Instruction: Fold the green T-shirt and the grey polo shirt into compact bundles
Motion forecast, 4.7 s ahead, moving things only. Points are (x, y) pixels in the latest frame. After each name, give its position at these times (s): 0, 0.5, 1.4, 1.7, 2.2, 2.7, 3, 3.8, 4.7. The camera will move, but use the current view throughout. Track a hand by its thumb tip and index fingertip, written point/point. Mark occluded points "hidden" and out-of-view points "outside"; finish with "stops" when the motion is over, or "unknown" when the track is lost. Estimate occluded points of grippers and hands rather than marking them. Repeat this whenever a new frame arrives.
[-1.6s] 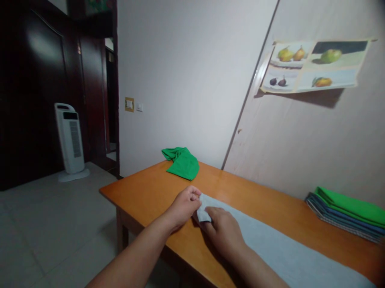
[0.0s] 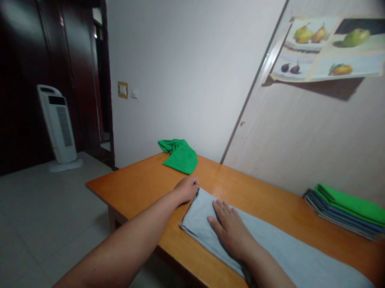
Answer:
grey polo shirt: (265, 243) (258, 252) stops
left hand: (196, 186)/(199, 188) (233, 215)/(226, 205) (227, 220)/(216, 199) (224, 219)/(214, 199) (240, 222)/(230, 205) (254, 242)/(242, 219) (254, 243)/(242, 219) (296, 256)/(279, 232) unknown
right hand: (210, 219)/(214, 204) (212, 220)/(210, 203) (244, 228)/(250, 214) (246, 236)/(252, 221) (246, 234)/(252, 220) (249, 234)/(251, 219) (270, 241)/(276, 229) (280, 248)/(279, 232) unknown

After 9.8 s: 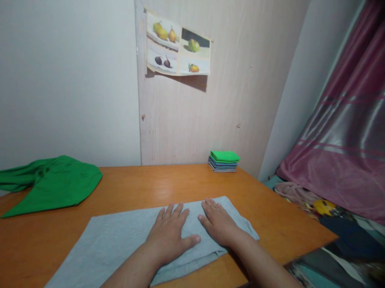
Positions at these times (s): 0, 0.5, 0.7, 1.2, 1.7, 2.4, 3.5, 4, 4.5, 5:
right hand: (199, 216)/(203, 203) (207, 213)/(212, 201) stops

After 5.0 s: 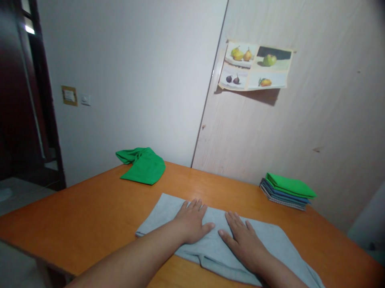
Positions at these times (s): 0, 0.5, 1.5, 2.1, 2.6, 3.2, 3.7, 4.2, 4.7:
left hand: (215, 223)/(207, 205) (214, 218)/(207, 202) (213, 218)/(207, 203) (210, 213)/(201, 200) (203, 207)/(192, 195) (199, 204)/(187, 193) (198, 204)/(186, 192) stops
right hand: (220, 233)/(226, 216) (212, 220)/(219, 208) (212, 227)/(216, 210) (210, 241)/(210, 218) unknown

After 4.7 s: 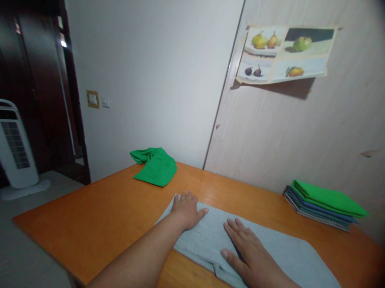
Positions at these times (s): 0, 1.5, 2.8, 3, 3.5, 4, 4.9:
left hand: (208, 209)/(196, 196) (224, 231)/(219, 212) (238, 259)/(226, 221) (237, 258)/(226, 220) (233, 255)/(226, 220) (236, 255)/(226, 219) (239, 259)/(229, 220)

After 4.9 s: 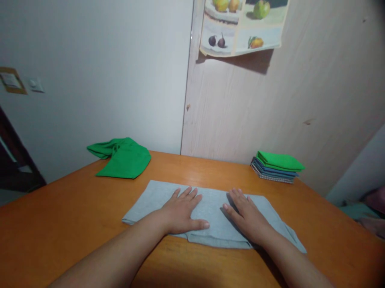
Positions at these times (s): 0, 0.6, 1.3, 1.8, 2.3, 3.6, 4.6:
right hand: (224, 208)/(229, 194) (208, 211)/(210, 194) (202, 207)/(202, 194) (201, 209)/(202, 196) (199, 209)/(201, 196) unknown

